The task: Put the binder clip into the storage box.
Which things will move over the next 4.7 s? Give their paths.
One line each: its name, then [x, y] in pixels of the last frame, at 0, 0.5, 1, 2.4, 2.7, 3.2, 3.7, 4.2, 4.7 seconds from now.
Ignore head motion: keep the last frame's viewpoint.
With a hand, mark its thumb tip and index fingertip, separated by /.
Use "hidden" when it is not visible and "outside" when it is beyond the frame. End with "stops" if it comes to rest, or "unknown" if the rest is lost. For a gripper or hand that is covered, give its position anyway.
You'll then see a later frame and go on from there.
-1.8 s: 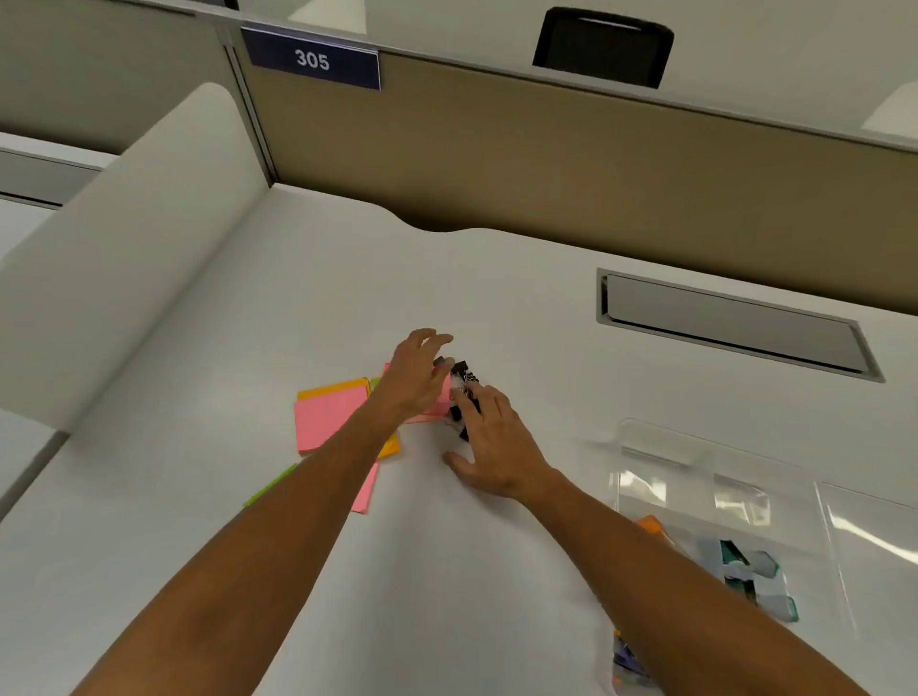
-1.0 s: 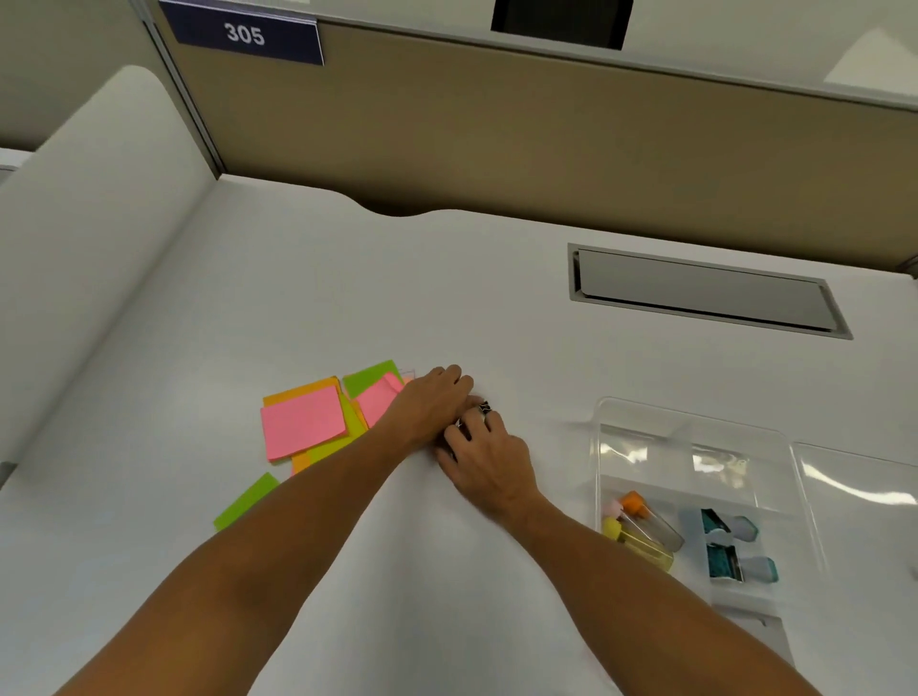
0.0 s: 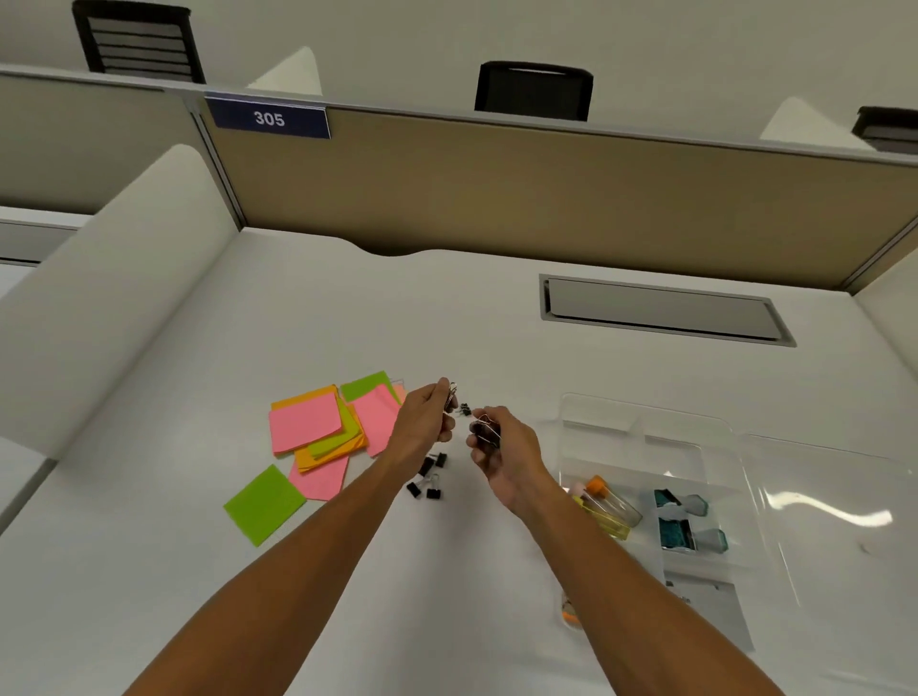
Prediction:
bunch of black binder clips: [485, 432] [615, 438] [606, 444] [595, 441] stops
left hand: [446, 380]/[455, 408] [574, 398]/[583, 408] [578, 429]/[596, 408] [460, 490]/[417, 446] [444, 496]/[421, 468] [434, 494]/[414, 493] [431, 494]/[418, 499] [426, 499]/[415, 507] [425, 493]/[419, 492]
right hand: [479, 415]/[472, 419] [623, 402]/[607, 412] [646, 403]/[638, 419] [444, 436]/[464, 400] [423, 437]/[418, 408] [421, 451]/[437, 453] [423, 452]/[443, 462] [435, 468]/[453, 478] [443, 472]/[452, 488]

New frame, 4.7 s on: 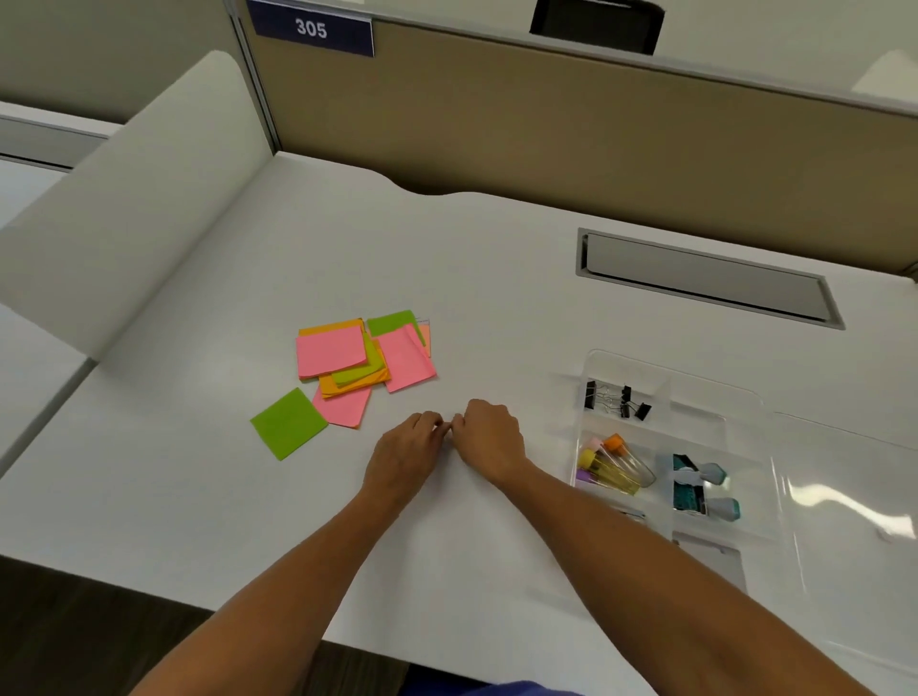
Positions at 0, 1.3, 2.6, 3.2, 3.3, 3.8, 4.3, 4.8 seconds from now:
bunch of black binder clips: [446, 426] [647, 401] [621, 401] stops
black binder clip: hidden [451, 456] [451, 456] [449, 452] [460, 442] [612, 382] hidden hidden
left hand: [443, 431]/[437, 429] [629, 346]/[627, 367] [436, 434]/[439, 414] [427, 458]/[420, 428] [432, 461]/[419, 426] stops
right hand: [462, 414]/[469, 430] [691, 368]/[651, 382] [466, 443]/[458, 423] [441, 454]/[444, 442] [450, 442]/[453, 430] [596, 382]/[598, 369] [562, 401]/[565, 368] [484, 393]/[484, 355]

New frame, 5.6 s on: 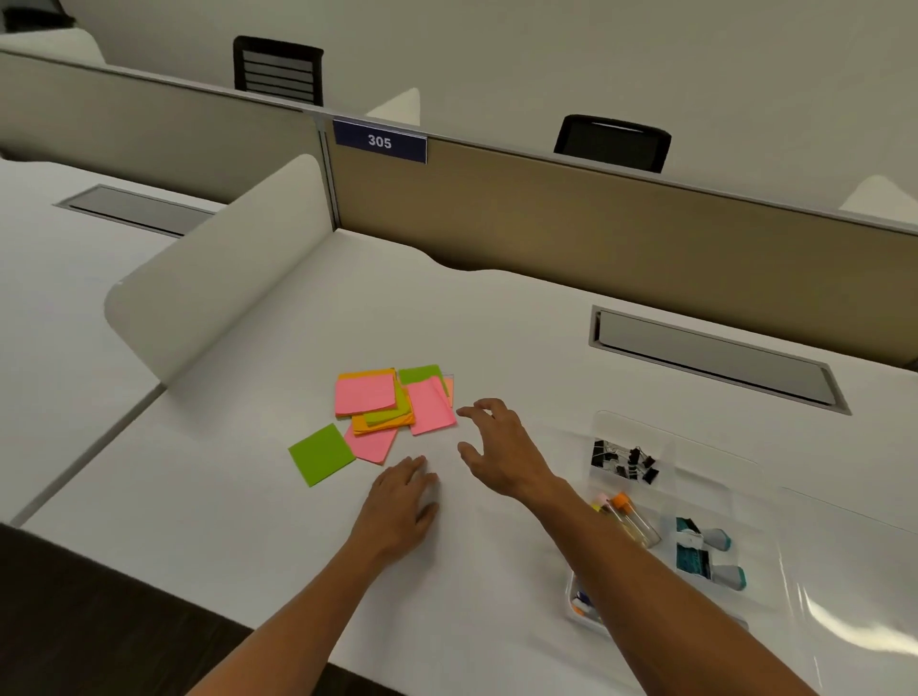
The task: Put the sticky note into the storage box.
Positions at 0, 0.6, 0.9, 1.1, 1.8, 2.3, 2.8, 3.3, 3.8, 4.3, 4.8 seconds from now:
green sticky note: [321, 453] [332, 447] [342, 452] [344, 455] [402, 434] [539, 424] [675, 445] [705, 469] [702, 487] [697, 487] [691, 487]
creased pink sticky note: [430, 405] [430, 405] [429, 404] [430, 404] [484, 407] [663, 430] [726, 491] [703, 495] [721, 500] stops
left hand: [434, 499]/[433, 469] [343, 464]/[309, 432] [347, 471]/[314, 431] [347, 472]/[325, 442] [387, 428]/[386, 432] [527, 425]/[521, 418] [659, 449]/[661, 437] [699, 470]/[689, 454] [705, 485]/[688, 471] [670, 457]/[651, 437] [489, 425]/[477, 411]
right hand: [461, 442]/[461, 409] [442, 438]/[450, 412] [433, 420]/[460, 408] [434, 423]/[459, 411] [503, 426]/[512, 408] [695, 439]/[701, 419] [768, 499]/[759, 476] [744, 501]/[732, 494] [773, 497]/[775, 459] [706, 466]/[705, 431] [547, 428]/[546, 397]

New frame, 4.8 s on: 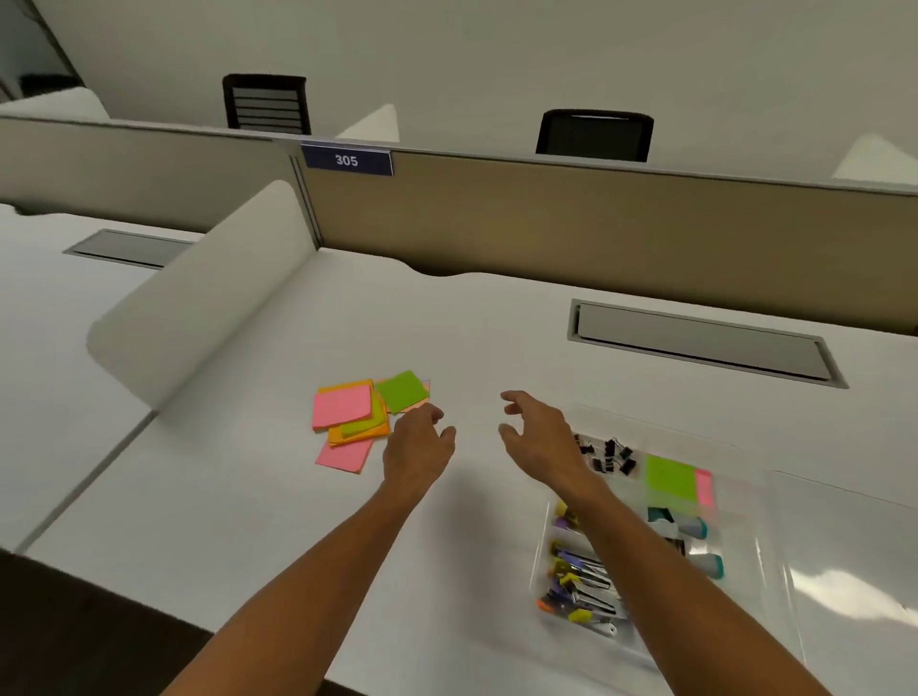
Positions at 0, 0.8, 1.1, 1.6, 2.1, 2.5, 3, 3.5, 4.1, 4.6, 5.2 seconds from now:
pink and orange sticky notes: [341, 405] [341, 405] [353, 401] [350, 400] [331, 398] [314, 394] [379, 400] [503, 413] [664, 432] [709, 459] [699, 477]
green sticky note: [402, 390] [402, 390] [395, 391] [400, 395] [415, 389] [427, 382] [492, 374] [656, 386] [824, 440] [867, 471] [861, 473]
salmon sticky note: [423, 393] hidden hidden [422, 422] [408, 414] [410, 409] [466, 398] [607, 403] [745, 441] [778, 466] [771, 468]
left hand: [452, 427]/[442, 414] [338, 409]/[319, 391] [348, 411]/[336, 377] [350, 417]/[332, 385] [325, 408]/[315, 402] [313, 401]/[296, 380] [369, 393]/[370, 396] [488, 399]/[474, 389] [641, 415]/[643, 394] [694, 439]/[699, 422] [686, 441]/[694, 447]
right hand: [506, 425]/[506, 394] [401, 405]/[413, 379] [393, 412]/[408, 368] [396, 418]/[417, 376] [418, 407]/[425, 395] [421, 406]/[436, 388] [479, 398]/[499, 377] [635, 407]/[666, 389] [792, 458]/[831, 450] [830, 486]/[875, 482] [824, 488]/[869, 483]

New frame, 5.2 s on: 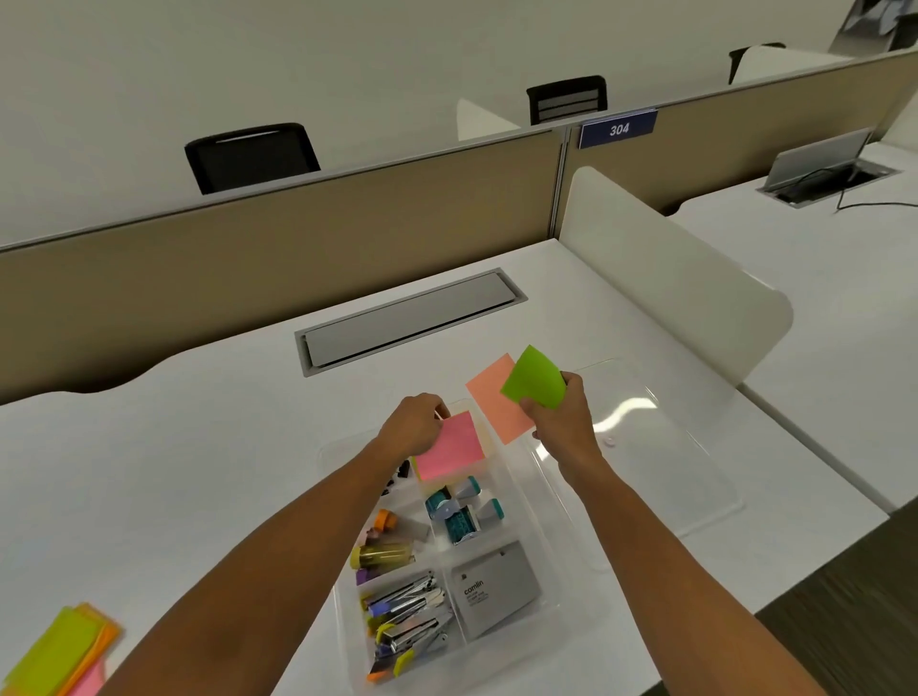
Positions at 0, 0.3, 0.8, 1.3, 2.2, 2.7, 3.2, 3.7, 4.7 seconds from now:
green sticky note: [534, 377] [526, 380] [490, 386] [485, 372] [484, 382] [447, 420] [445, 451] [451, 446] [451, 446]
salmon sticky note: [499, 399] [491, 403] [464, 417] [456, 406] [453, 451] [427, 455] stops
left hand: [433, 418]/[443, 417] [424, 424]/[431, 414] [432, 396]/[446, 407] [424, 410]/[429, 407] [434, 452]/[425, 467] [336, 461]/[342, 490] [215, 537]/[231, 558] [118, 619]/[115, 617] [85, 666]/[7, 666]
right hand: [524, 400]/[546, 378] [516, 402]/[539, 379] [485, 410]/[502, 372] [489, 381]/[499, 355] [490, 389]/[498, 354] [457, 427]/[456, 381] [442, 432]/[436, 407] [284, 495]/[279, 459] [151, 639]/[136, 598]

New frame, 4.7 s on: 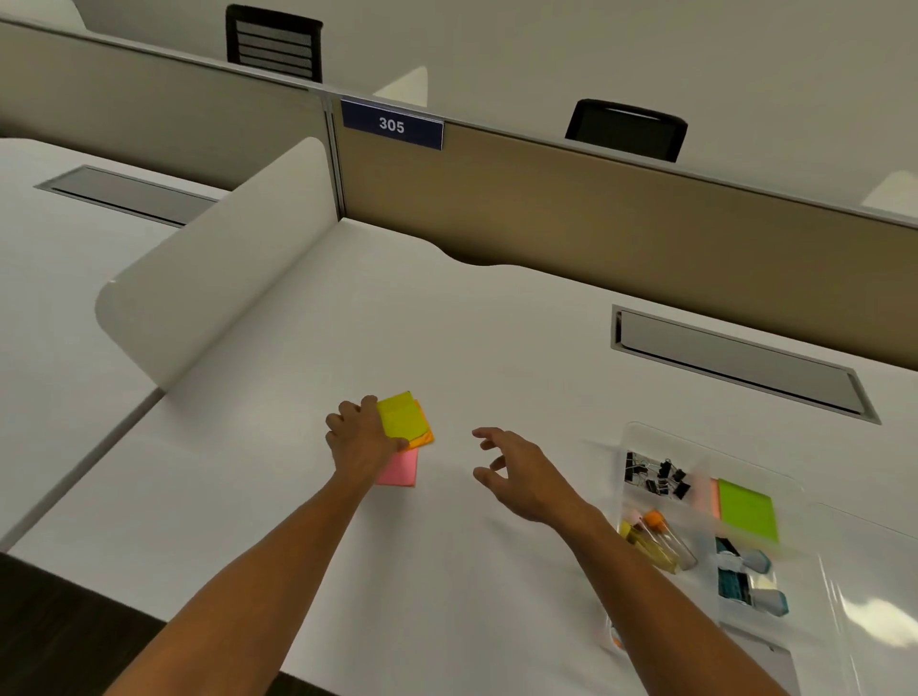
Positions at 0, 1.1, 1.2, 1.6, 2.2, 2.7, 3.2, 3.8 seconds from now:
yellow-green sticky note: [403, 416] [499, 461] [506, 462] [516, 467] [549, 482] [614, 508] [773, 525] [760, 501]
orange sticky note: [420, 439] [420, 439] [418, 425] [423, 428] [423, 442] [457, 461] [548, 476] [585, 499]
pink sticky note: [399, 468] [399, 468] [399, 468] [399, 468] [406, 494] [467, 509] [585, 526] [626, 549]
left hand: [407, 444]/[371, 407] [420, 438]/[394, 401] [425, 438]/[383, 398] [432, 461]/[388, 422] [428, 470]/[393, 445] [449, 466]/[440, 453] [541, 478]/[525, 463] [578, 501]/[556, 481]
right hand: [476, 467]/[473, 430] [509, 458]/[505, 458] [515, 459]/[510, 459] [526, 464]/[520, 463] [557, 478]/[552, 475] [622, 508]/[622, 494] [793, 531]/[791, 517] [778, 509]/[782, 475]

